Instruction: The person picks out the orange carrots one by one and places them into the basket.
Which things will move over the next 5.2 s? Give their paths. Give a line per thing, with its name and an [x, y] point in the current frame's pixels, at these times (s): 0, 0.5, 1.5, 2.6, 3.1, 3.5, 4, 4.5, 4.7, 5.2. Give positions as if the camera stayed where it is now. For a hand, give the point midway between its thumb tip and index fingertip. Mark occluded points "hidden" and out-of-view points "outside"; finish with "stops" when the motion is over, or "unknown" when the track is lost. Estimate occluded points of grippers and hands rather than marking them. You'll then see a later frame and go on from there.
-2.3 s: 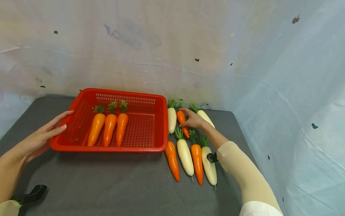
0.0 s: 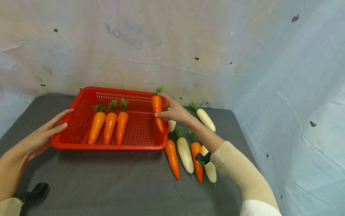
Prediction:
orange toy carrot: [158, 111] [146, 113] [132, 122] [131, 125] stops
right hand: [154, 104] [142, 106] [128, 116] [128, 115] [137, 108] [149, 111] [167, 122] [186, 133] [192, 138] [196, 148]

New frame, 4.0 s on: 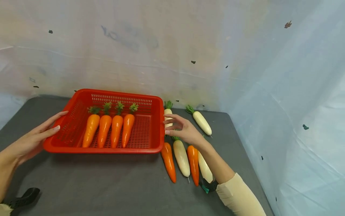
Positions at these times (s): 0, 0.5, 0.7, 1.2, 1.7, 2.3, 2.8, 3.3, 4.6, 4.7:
orange toy carrot: [194, 163] [194, 163] [194, 163] [194, 163] [194, 163] [193, 161] [193, 154] [193, 145] [167, 123] [166, 122]
right hand: [164, 124] [182, 135] [188, 140] [193, 151] [190, 152] [186, 150] [188, 143] [189, 135] [161, 114] [159, 113]

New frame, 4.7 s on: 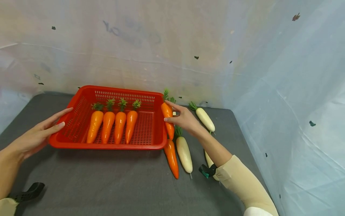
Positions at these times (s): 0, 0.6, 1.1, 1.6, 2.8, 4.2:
orange toy carrot: [168, 119] [153, 116] [142, 119] [140, 121] [139, 124] [142, 126]
right hand: [162, 110] [147, 108] [136, 112] [133, 113] [132, 117] [159, 121]

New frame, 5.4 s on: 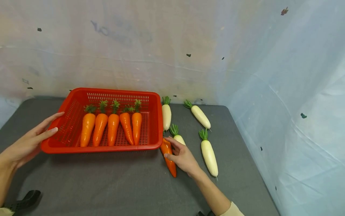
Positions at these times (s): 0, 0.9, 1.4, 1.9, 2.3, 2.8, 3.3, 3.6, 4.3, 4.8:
orange toy carrot: [168, 155] [167, 157] [167, 156] [173, 143] [173, 132] [165, 122] [155, 118] [148, 117] [140, 121] [143, 121]
right hand: [162, 147] [160, 149] [161, 148] [168, 135] [168, 124] [160, 113] [149, 109] [141, 110] [135, 113] [136, 112]

